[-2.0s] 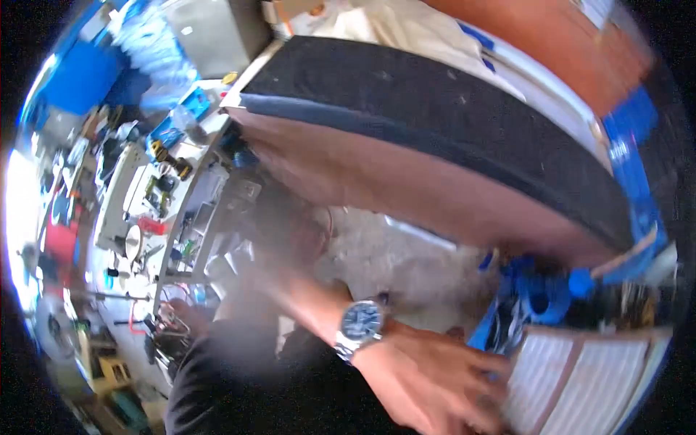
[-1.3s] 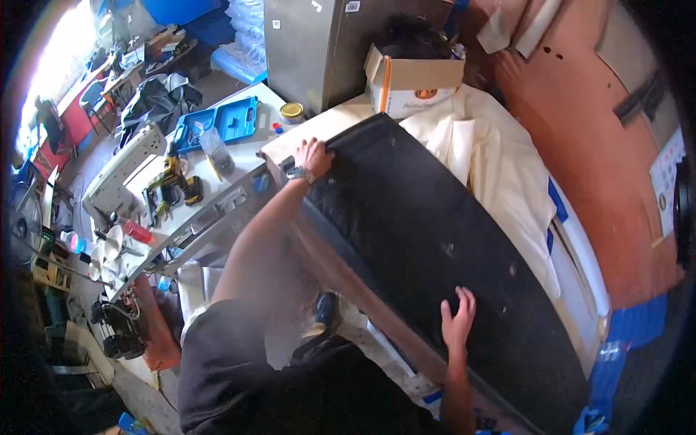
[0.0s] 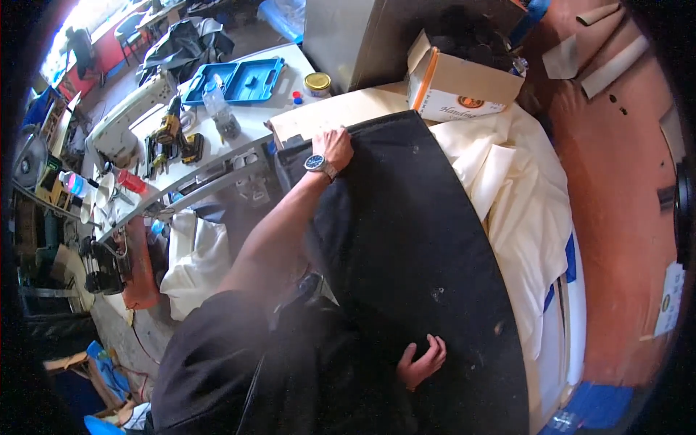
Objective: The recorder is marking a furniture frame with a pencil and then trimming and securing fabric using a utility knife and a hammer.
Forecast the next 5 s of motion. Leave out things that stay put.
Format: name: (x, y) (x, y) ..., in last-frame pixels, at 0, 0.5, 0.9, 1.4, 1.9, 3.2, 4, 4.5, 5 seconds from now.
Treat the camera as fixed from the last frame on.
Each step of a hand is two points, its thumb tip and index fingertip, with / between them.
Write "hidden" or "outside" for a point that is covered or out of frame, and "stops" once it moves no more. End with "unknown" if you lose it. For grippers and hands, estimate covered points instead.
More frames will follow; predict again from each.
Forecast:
black fabric cover sheet: (424, 272) (417, 268) (418, 261) (424, 259) (418, 263) (439, 282) (444, 299) (461, 353) (467, 371)
left hand: (350, 138)/(342, 142) (359, 153)/(348, 142) (355, 135)/(344, 138) (390, 150)/(372, 132) (383, 135)/(380, 125) (380, 200)/(365, 195) (408, 130)/(399, 128) (499, 370)/(491, 360) (464, 330)/(487, 296)
right hand: (415, 343)/(431, 337) (415, 349)/(431, 344) (413, 337)/(428, 332) (409, 349)/(427, 341) (413, 343)/(430, 335) (418, 337)/(430, 333) (407, 341)/(422, 336) (418, 342)/(428, 338) (427, 327)/(429, 321)

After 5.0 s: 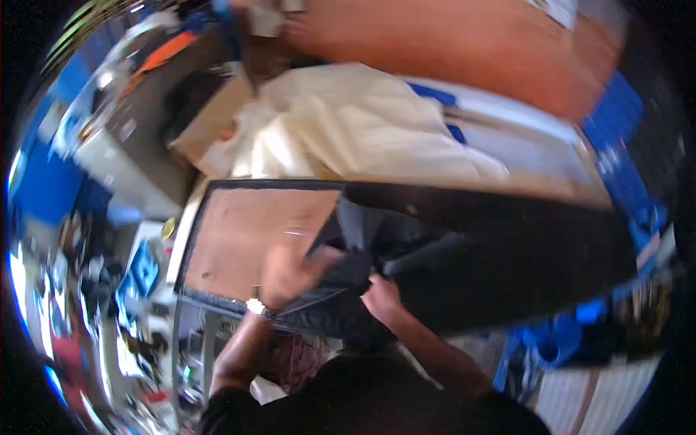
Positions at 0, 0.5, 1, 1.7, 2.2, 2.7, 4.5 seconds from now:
black fabric cover sheet: (457, 256) (520, 255) (542, 260) (582, 239) (586, 242) (593, 248) hidden
left hand: (329, 263)/(310, 227) (385, 267)/(372, 247) (525, 256)/(499, 257) (527, 241)/(523, 242) (480, 299)/(474, 294) (583, 237)/(584, 224) (664, 277)/(667, 269)
right hand: (356, 281)/(357, 276) (583, 247)/(593, 231) (637, 263)/(641, 263) (531, 236)/(528, 216) (577, 247)/(573, 242) (660, 239)/(662, 240) (634, 274)/(630, 270)

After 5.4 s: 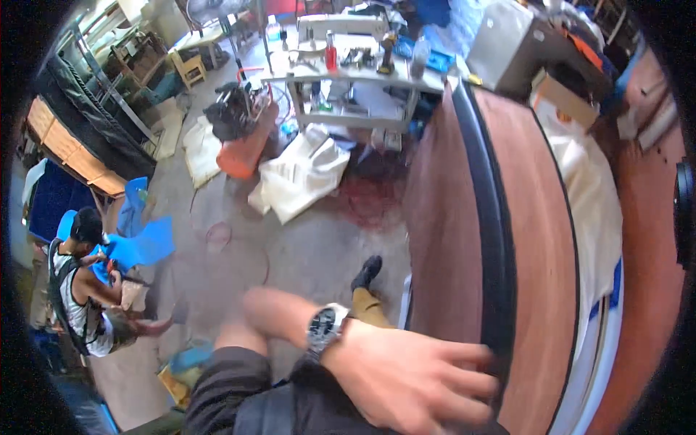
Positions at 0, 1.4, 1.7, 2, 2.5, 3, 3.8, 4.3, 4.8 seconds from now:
yellow pencil: hidden hidden (446, 84) (527, 113) (523, 106) (519, 103) (519, 103) (518, 100) (519, 109)
left hand: outside/(454, 428) (302, 154)/(303, 158) (318, 147)/(318, 153) (346, 130)/(346, 135) (459, 98)/(446, 87) stops
right hand: (424, 358)/(424, 353) (369, 95)/(373, 92) (433, 79)/(435, 83) (511, 105)/(508, 109) (508, 103)/(505, 102) (505, 101)/(503, 106) (504, 102)/(501, 105) (506, 98)/(502, 100) (504, 105)/(502, 106)

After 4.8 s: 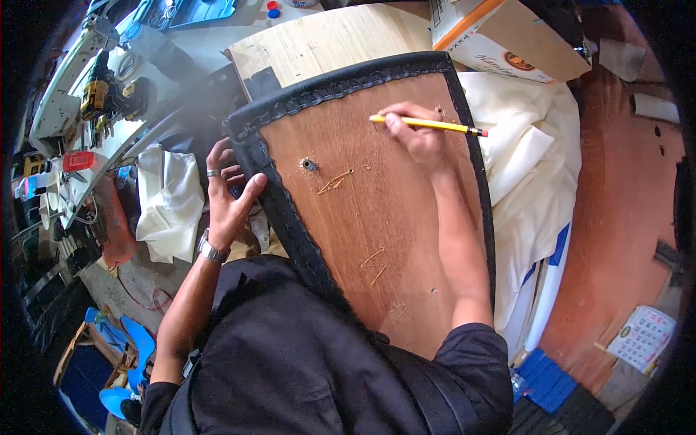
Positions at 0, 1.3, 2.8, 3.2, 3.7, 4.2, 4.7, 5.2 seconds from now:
yellow pencil: (428, 124) (415, 160) (365, 177) (369, 177) (375, 210) (419, 196) (410, 225) (419, 210)
left hand: (263, 178)/(232, 142) (269, 180)/(226, 115) (265, 130)/(297, 102) (265, 130)/(297, 99) (267, 128)/(298, 100) (267, 126)/(301, 94) stops
right hand: (389, 118)/(382, 116) (389, 129)/(391, 121) (376, 143)/(372, 145) (383, 140)/(378, 141) (384, 173)/(377, 173) (415, 159)/(407, 160) (412, 188)/(401, 189) (422, 172)/(413, 173)

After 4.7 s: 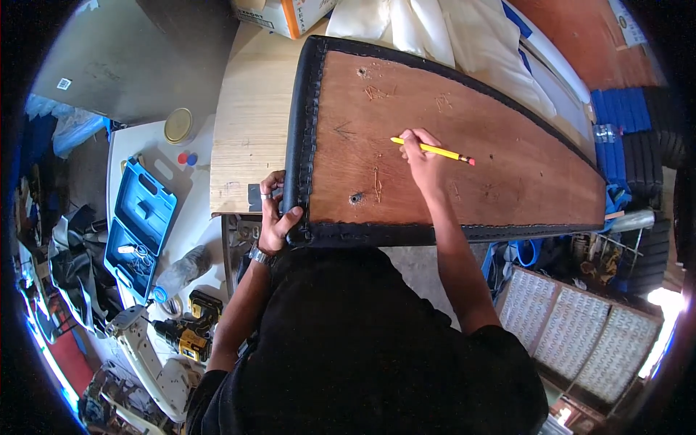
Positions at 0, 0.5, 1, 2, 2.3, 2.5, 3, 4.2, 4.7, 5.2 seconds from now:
yellow pencil: (433, 150) (425, 135) (409, 154) (402, 131) (415, 151) (417, 209) (237, 319) hidden hidden hidden
left hand: (301, 212)/(281, 177) (301, 211)/(282, 177) (301, 211)/(283, 177) (301, 209)/(283, 171) (298, 208)/(276, 171) (301, 213)/(281, 177) (245, 324)/(234, 311) (185, 331)/(183, 328) (263, 287)/(263, 280) (278, 294)/(278, 290)
right hand: (407, 131)/(402, 139) (399, 116)/(394, 121) (381, 133)/(379, 143) (375, 114)/(375, 119) (390, 133)/(376, 137) (380, 201)/(378, 193) (285, 285)/(273, 273) (286, 286)/(278, 271) (315, 267)/(307, 250) (314, 261)/(304, 248)

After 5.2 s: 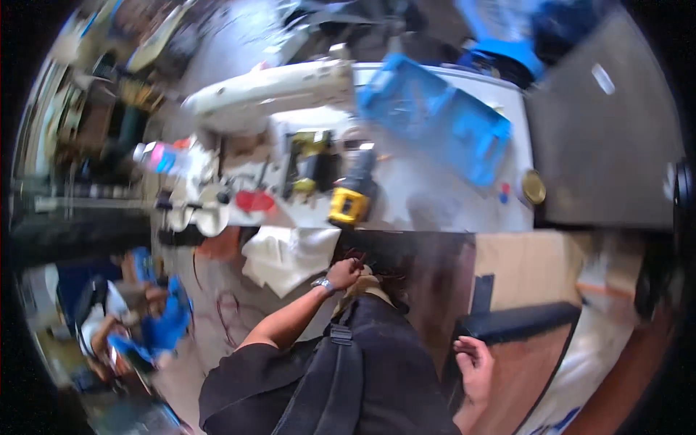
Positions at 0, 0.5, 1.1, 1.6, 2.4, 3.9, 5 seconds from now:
knife with pale handle: hidden hidden hidden hidden (315, 265) (481, 344) (474, 352)
left hand: (357, 271)/(358, 267) (301, 223)/(298, 216) (310, 209)/(304, 199) (302, 205)/(292, 190) (318, 302)/(312, 286) (469, 328)/(468, 316) (467, 328)/(461, 318)
right hand: (458, 352)/(463, 338) (524, 207)/(523, 203) (460, 295)/(461, 300) (312, 257)/(313, 255) (335, 294)/(338, 282) (478, 348)/(484, 348) (470, 361)/(477, 359)

